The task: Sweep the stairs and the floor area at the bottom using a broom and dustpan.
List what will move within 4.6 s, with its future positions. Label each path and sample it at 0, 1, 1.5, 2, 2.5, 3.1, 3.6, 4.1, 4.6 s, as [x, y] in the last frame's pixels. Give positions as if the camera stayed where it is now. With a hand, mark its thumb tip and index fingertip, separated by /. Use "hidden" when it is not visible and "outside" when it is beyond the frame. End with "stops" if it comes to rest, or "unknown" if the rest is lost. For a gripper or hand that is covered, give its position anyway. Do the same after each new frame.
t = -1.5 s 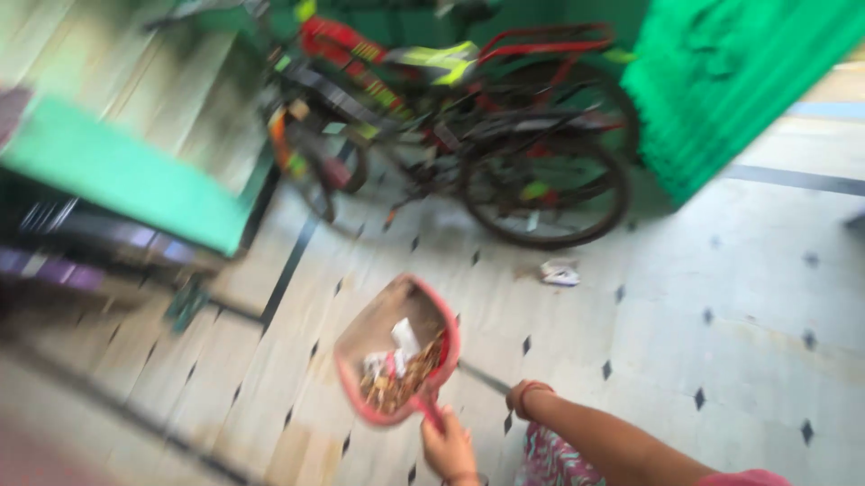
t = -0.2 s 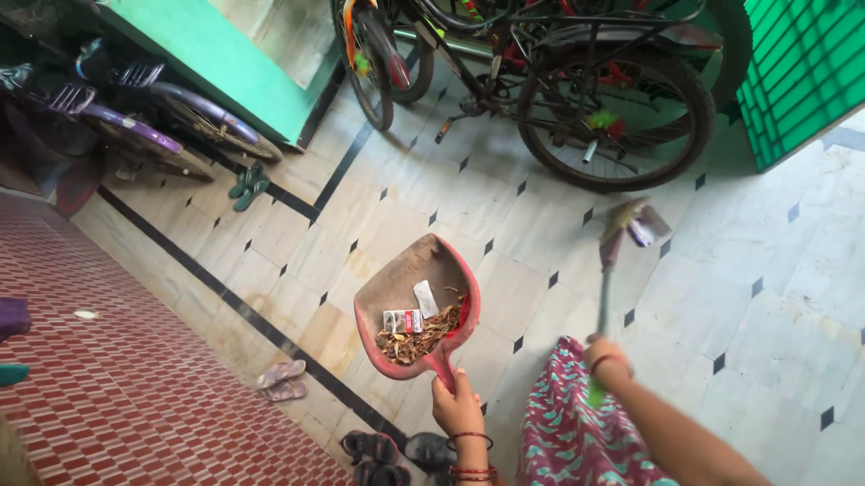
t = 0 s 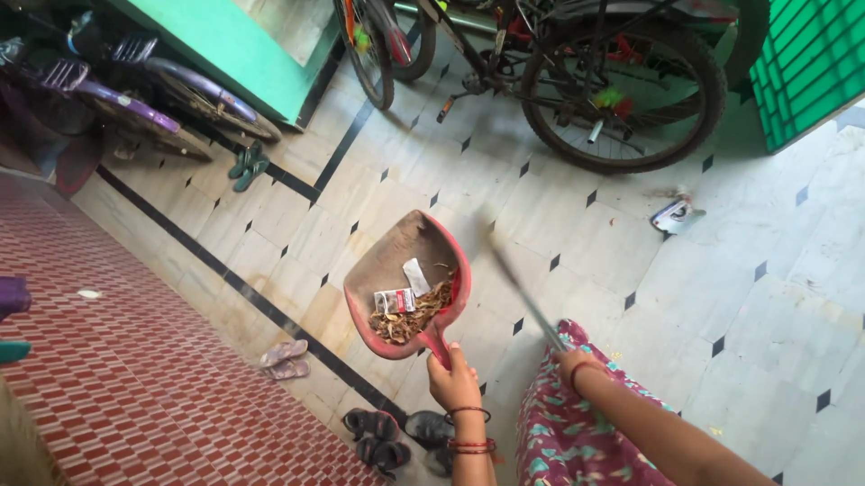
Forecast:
red plastic dustpan: [407, 288] [370, 332] [389, 320] [403, 310] [415, 266] [463, 246] [473, 243] [554, 231] [624, 175]
grass broom with green-tipped handle: [527, 300] [476, 334] [428, 204] [565, 233] [550, 277] [646, 273] [657, 271] [683, 259] [771, 254]
left hand: [455, 342]/[455, 353] [425, 379]/[428, 389] unknown
right hand: [563, 365]/[559, 354] [545, 373]/[541, 370] [459, 231]/[464, 234] [576, 299]/[568, 289] [561, 337]/[550, 325] [664, 335]/[662, 329] [659, 316]/[658, 322] [681, 322]/[675, 313] [740, 318]/[737, 312]

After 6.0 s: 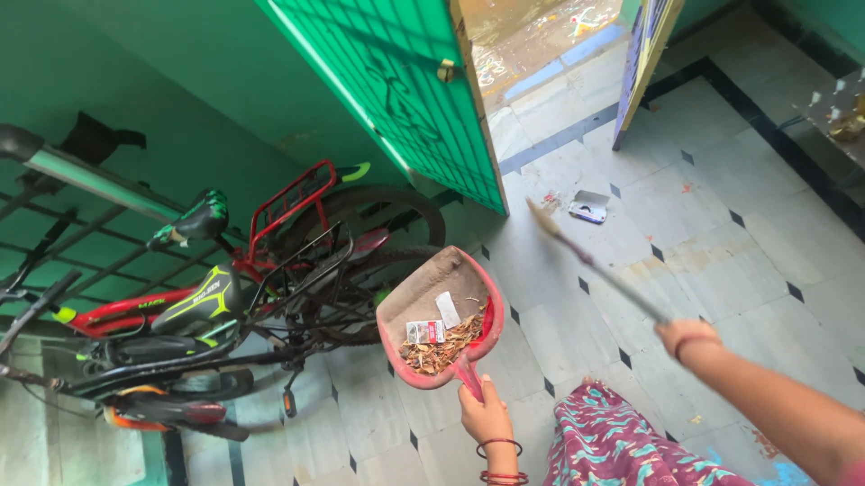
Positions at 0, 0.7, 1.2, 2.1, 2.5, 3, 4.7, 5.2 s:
red plastic dustpan: [439, 320] [445, 294] [456, 281] [466, 246] [507, 224] [556, 246] [543, 257] [550, 257]
grass broom with green-tipped handle: [604, 273] [599, 258] [580, 250] [620, 273] [629, 246] [684, 218] [650, 255] [668, 219]
torn white and blue carton: [588, 207] [588, 207] [588, 207] [588, 207] [588, 207] [588, 207] [558, 254] [564, 258]
left hand: [485, 374]/[481, 384] [491, 345]/[486, 355] [497, 336]/[490, 345] [497, 298]/[492, 307] [517, 280]/[507, 284] [570, 292]/[559, 298] [528, 284]/[524, 280] [533, 286]/[530, 284]
right hand: [654, 326]/[670, 334] [638, 304]/[628, 299] [616, 293]/[603, 285] [673, 301]/[685, 302] [713, 301]/[680, 272] [712, 251]/[723, 248] [690, 284]/[690, 270] [708, 253]/[713, 245]

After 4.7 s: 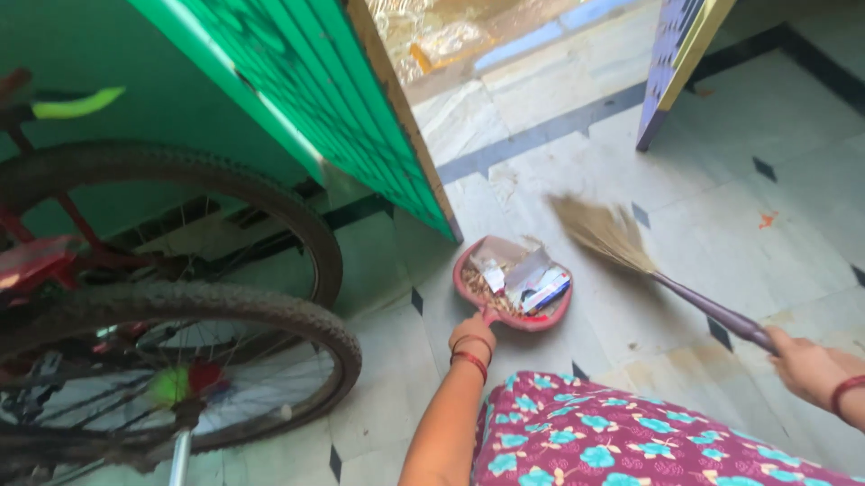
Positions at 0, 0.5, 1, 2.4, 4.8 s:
red plastic dustpan: [512, 285] [524, 286] [528, 296] [461, 336] [473, 225]
grass broom with green-tipped handle: [692, 297] [722, 239] [714, 272] [605, 302] [634, 186]
torn white and blue carton: [537, 282] [547, 289] [554, 306] [482, 335] [499, 219]
left hand: [484, 329]/[479, 320] [491, 333]/[487, 328] [493, 341]/[489, 337] [429, 385]/[426, 380] [455, 299]/[442, 291]
right hand: [772, 356]/[769, 330] [799, 302]/[807, 289] [811, 330]/[804, 300] [714, 330]/[695, 305] [704, 209]/[721, 201]

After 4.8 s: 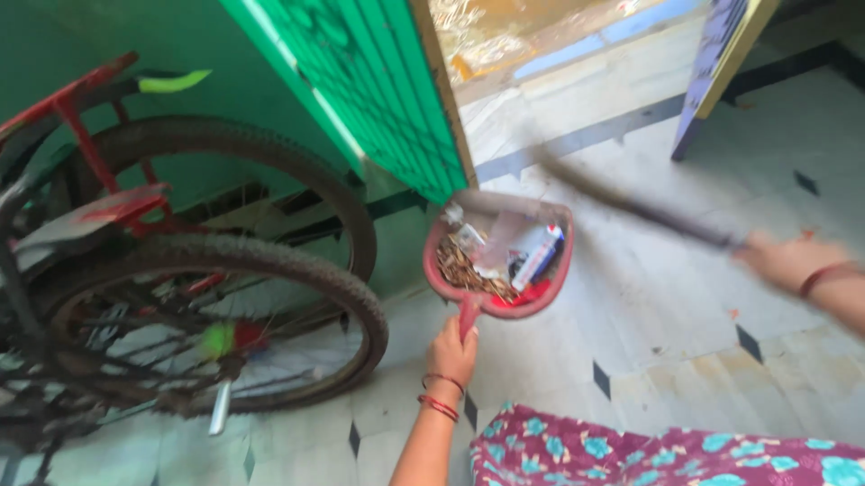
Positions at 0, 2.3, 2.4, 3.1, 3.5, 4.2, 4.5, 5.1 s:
red plastic dustpan: [497, 257] outside outside outside outside outside outside outside
grass broom with green-tipped handle: [669, 223] outside outside outside outside outside outside outside
torn white and blue carton: [524, 251] outside outside outside outside outside outside outside
left hand: [475, 330]/[463, 320] outside outside outside unknown
right hand: [745, 252]/[765, 245] outside outside outside outside outside outside outside

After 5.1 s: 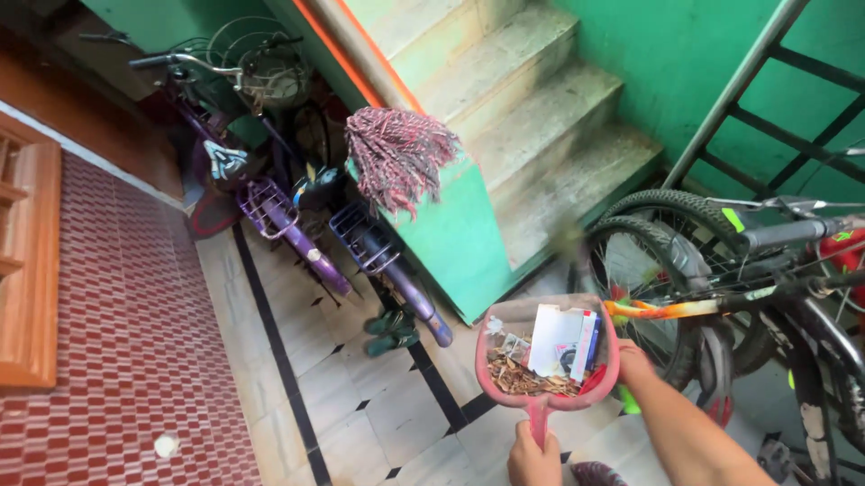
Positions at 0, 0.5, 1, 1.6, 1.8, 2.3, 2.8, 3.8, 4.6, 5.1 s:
red plastic dustpan: [546, 354] [548, 231] [525, 92] [484, 34] [452, 23] [454, 40] [437, 37] [433, 91] [447, 48] [451, 30]
grass broom with green-tipped handle: [584, 286] [619, 317] [566, 253] [602, 183] [614, 139] [548, 155] [503, 113] [516, 20] [569, 100] [620, 89]
torn white and blue carton: [564, 342] [567, 225] [543, 86] [501, 30] [468, 16] [470, 33] [449, 29] [443, 81] [455, 39] [458, 21]
left hand: [548, 430]/[532, 424] [541, 296]/[526, 292] [503, 159]/[492, 157] [469, 86]/[459, 89] [450, 75]/[438, 79] [449, 85]/[438, 89] [441, 86]/[432, 93] [441, 145]/[435, 146] [452, 98]/[447, 103] [466, 75]/[459, 82]
right hand: [590, 366]/[590, 347] [620, 314]/[611, 301] [617, 291]/[604, 283] [589, 207]/[588, 197] [595, 179]/[594, 172] [576, 161]/[587, 165] [541, 136]/[527, 137] [526, 67]/[524, 68] [503, 104]/[504, 108] [509, 90]/[510, 95]

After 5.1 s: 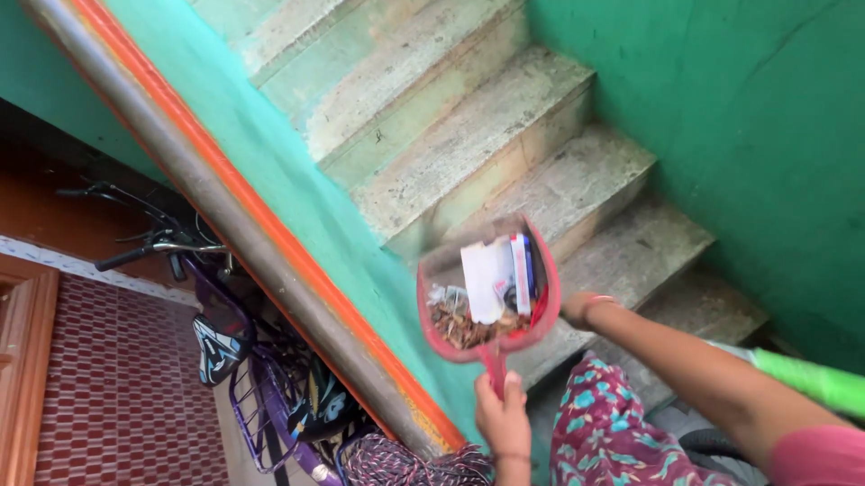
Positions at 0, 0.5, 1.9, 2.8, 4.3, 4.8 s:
red plastic dustpan: [488, 292] [432, 274] [421, 229] [418, 247] [348, 134] [330, 118]
grass broom with green-tipped handle: [730, 354] [565, 249] [503, 163] [485, 137] outside outside
torn white and blue carton: [497, 278] [437, 258] [425, 211] [420, 229] [358, 119] [337, 104]
left hand: [510, 377]/[499, 377] [471, 328]/[461, 330] [486, 277]/[474, 285] [493, 291]/[477, 299] [376, 172]/[362, 181] [362, 155]/[347, 163]
right hand: [562, 311]/[562, 307] [587, 282]/[579, 276] [532, 161]/[542, 164] [511, 161]/[520, 163] [515, 30]/[527, 34] [503, 23]/[518, 32]

